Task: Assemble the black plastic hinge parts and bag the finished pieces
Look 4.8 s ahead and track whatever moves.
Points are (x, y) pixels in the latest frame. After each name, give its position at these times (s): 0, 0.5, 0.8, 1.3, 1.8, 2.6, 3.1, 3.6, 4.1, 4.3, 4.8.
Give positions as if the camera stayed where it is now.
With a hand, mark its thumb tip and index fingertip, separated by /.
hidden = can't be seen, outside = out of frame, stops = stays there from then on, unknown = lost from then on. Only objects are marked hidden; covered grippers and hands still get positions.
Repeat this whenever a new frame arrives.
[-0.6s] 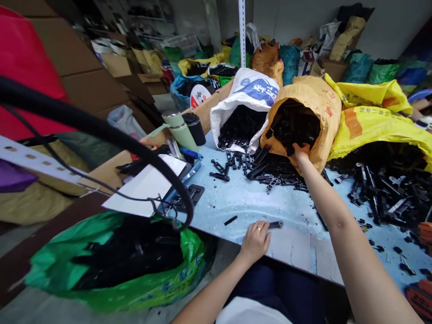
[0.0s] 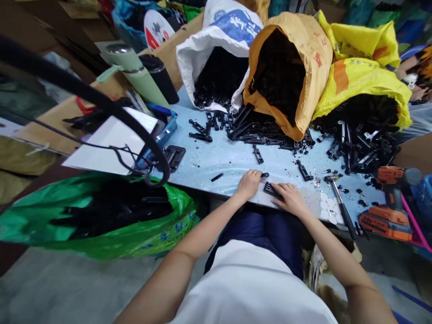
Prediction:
short black plastic link: (263, 176) (269, 184) (271, 187) hidden hidden hidden hidden hidden hidden hidden hidden
black plastic hinge housing: (273, 191) (284, 191) (285, 190) (280, 195) (284, 192) (275, 194) (274, 195) (287, 193) stops
long black plastic hinge arm: hidden hidden hidden hidden (345, 135) (288, 208) (290, 203) (295, 203) (299, 206) stops
left hand: (260, 178)/(263, 176) (272, 185)/(275, 176) (275, 187)/(277, 177) (267, 186)/(274, 176) (272, 188)/(278, 186) (278, 196)/(283, 191) (283, 206)/(280, 193) (298, 162)/(301, 159) (308, 157)/(307, 159) (305, 158)/(305, 160) (309, 163)/(309, 164)
right hand: (276, 197)/(273, 185) (282, 187)/(276, 172) (282, 193)/(277, 176) (287, 179)/(284, 168) (329, 144)/(332, 143) (296, 212)/(294, 207) (296, 206)/(299, 202) (299, 206)/(301, 202) (330, 185)/(327, 182) (342, 178)/(338, 175) (312, 189)/(310, 189)

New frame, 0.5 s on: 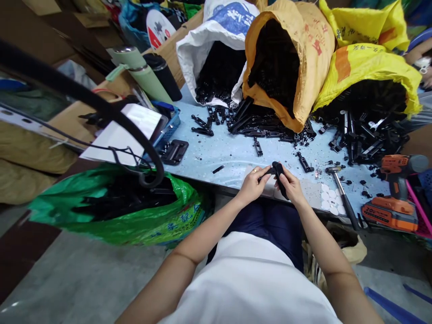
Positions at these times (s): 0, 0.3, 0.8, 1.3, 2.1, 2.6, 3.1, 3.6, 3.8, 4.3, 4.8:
black plastic hinge housing: (279, 178) (280, 176) (277, 184) (282, 181) (273, 184) (272, 184) (285, 183) (285, 183) (285, 183) (285, 183) (276, 179)
long black plastic hinge arm: hidden hidden hidden (346, 125) (288, 199) (289, 194) (295, 194) (299, 197) (299, 197) (299, 197) (286, 191)
left hand: (269, 174)/(272, 166) (271, 175)/(274, 166) (266, 176)/(273, 167) (271, 179)/(277, 177) (277, 187)/(282, 182) (282, 197)/(280, 184) (298, 153)/(301, 151) (308, 148)/(308, 151) (305, 150)/(305, 152) (309, 154)/(310, 156) (263, 162)/(264, 159)
right hand: (279, 175)/(274, 162) (279, 181)/(274, 166) (286, 169)/(283, 159) (330, 135)/(333, 134) (295, 202)/(294, 198) (295, 196)/(298, 193) (299, 197)/(301, 194) (330, 176)/(327, 174) (344, 169)/(340, 166) (311, 179)/(309, 179) (293, 185)/(289, 188)

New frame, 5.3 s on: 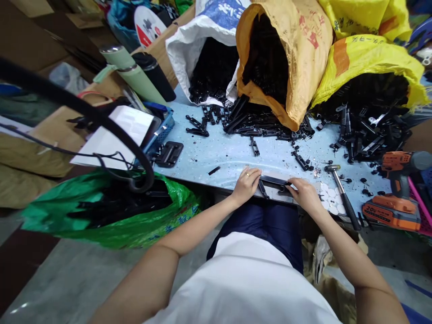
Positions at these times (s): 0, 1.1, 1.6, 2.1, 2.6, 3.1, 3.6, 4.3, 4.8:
black plastic hinge housing: (273, 182) (272, 182) (274, 176) (268, 172) (262, 169) hidden hidden hidden hidden
short black plastic link: (197, 132) (197, 132) (197, 132) (197, 132) (197, 132) (197, 132) (212, 128) (272, 162) (257, 161)
black plastic hinge housing: hidden hidden hidden hidden hidden hidden (269, 137) (272, 129) (277, 169)
left hand: (258, 177)/(263, 174) (286, 194)/(282, 181) (283, 177)/(281, 174) (276, 250)/(282, 240) (279, 180)/(273, 164) (225, 130)/(228, 127) (210, 136)/(212, 131) (267, 164)/(266, 166) (258, 163)/(257, 168)
right hand: (288, 185)/(286, 183) (293, 192)/(287, 180) unknown

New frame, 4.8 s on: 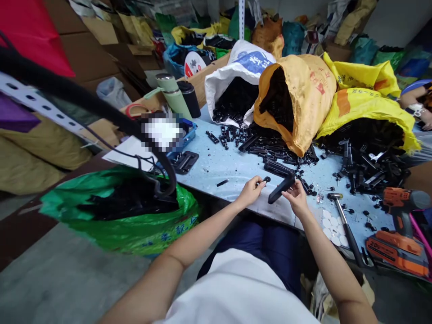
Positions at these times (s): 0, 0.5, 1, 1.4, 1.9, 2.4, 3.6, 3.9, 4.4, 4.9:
short black plastic link: (263, 181) (263, 192) (265, 191) (264, 191) (264, 190) (261, 186) hidden hidden (254, 212) (254, 212)
black plastic hinge housing: (281, 190) (279, 196) (277, 196) (276, 193) (275, 191) (263, 189) (280, 204) (277, 203) (268, 200) (271, 202)
long black plastic hinge arm: hidden hidden hidden hidden hidden hidden (337, 157) (330, 176) (317, 187) (289, 221)
left hand: (264, 183)/(262, 188) (268, 194)/(270, 187) (267, 194)/(272, 185) (261, 170)/(266, 160) (266, 189)/(271, 183) (258, 184)/(263, 174) (271, 203)/(276, 198) (269, 203)/(274, 198) (291, 202)/(289, 188) (286, 219)/(285, 203)
right hand: (283, 193)/(288, 183) (276, 197)/(273, 185) (276, 191)/(272, 177) (253, 218)/(248, 206) (268, 191)/(268, 177) (263, 188)/(261, 173) (329, 167)/(340, 164) (330, 173)/(334, 170) (322, 190)/(313, 190) (292, 225)/(294, 222)

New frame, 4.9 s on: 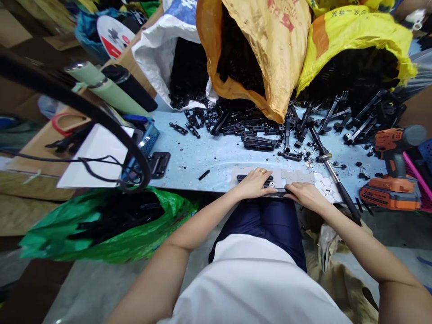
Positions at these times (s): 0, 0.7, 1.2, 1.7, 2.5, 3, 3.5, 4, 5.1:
short black plastic link: (247, 192) (247, 192) (247, 192) (247, 192) (257, 192) (259, 195) hidden hidden hidden
black plastic hinge housing: (255, 179) (252, 181) (282, 184) (282, 184) (262, 179) (260, 176) (262, 179) (264, 179) (266, 182)
long black plastic hinge arm: (280, 193) (275, 188) (293, 190) (300, 190) (280, 186) (292, 185) (292, 185) (292, 185) (288, 187)
short black plastic link: (290, 156) (290, 156) (301, 147) (295, 160) (244, 176) hidden hidden hidden hidden
left hand: (276, 191)/(273, 176) (271, 194)/(265, 181) (303, 160)/(304, 159) (291, 163)/(291, 159) (250, 179)/(248, 176) (251, 180)/(249, 168) (258, 189)/(255, 194) (268, 192)/(269, 184) (280, 191)/(277, 178)
right hand: (284, 195)/(287, 191) (280, 190)/(282, 187) (303, 186)/(302, 181) (346, 164)/(340, 161) (281, 179)/(280, 176) (254, 182)/(248, 174) (253, 184)/(246, 177) (327, 176)/(331, 170) (286, 191)/(295, 183)

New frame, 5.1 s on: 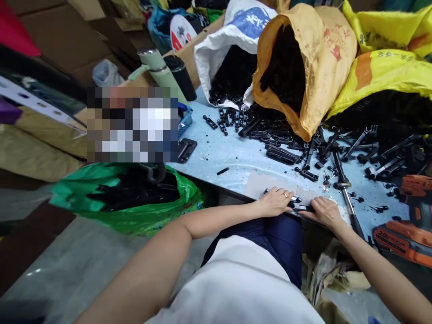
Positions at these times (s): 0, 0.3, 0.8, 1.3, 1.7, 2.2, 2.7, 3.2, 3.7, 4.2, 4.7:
black plastic hinge housing: (282, 196) (288, 244) (293, 214) (278, 157) hidden hidden hidden hidden hidden hidden hidden
short black plastic link: (210, 121) (210, 121) (210, 121) (210, 121) (208, 115) (208, 117) (240, 148) (276, 183) (275, 180) (272, 173) (260, 181)
black plastic hinge housing: (249, 127) (249, 127) (249, 127) (249, 127) (241, 128) (280, 192) (287, 174) (296, 175) (290, 184) (281, 174) (268, 181)
left hand: (292, 208)/(291, 195) (288, 230)/(277, 226) (283, 227)/(294, 196) (292, 167)/(289, 164) (214, 119)/(205, 117) (217, 123)/(210, 123) (233, 124)/(231, 129) (276, 186)/(275, 182) (277, 182)/(283, 173) (272, 173)/(277, 164) (262, 183)/(263, 175)
right hand: (299, 210)/(308, 205) (304, 275)/(307, 249) (298, 186)/(292, 175) (263, 129)/(260, 127) (239, 137)/(236, 127) (283, 197)/(285, 189) (285, 177)/(285, 168) (292, 176)/(290, 167) (284, 182)/(282, 169) (275, 179)/(276, 162) (264, 180)/(262, 178)

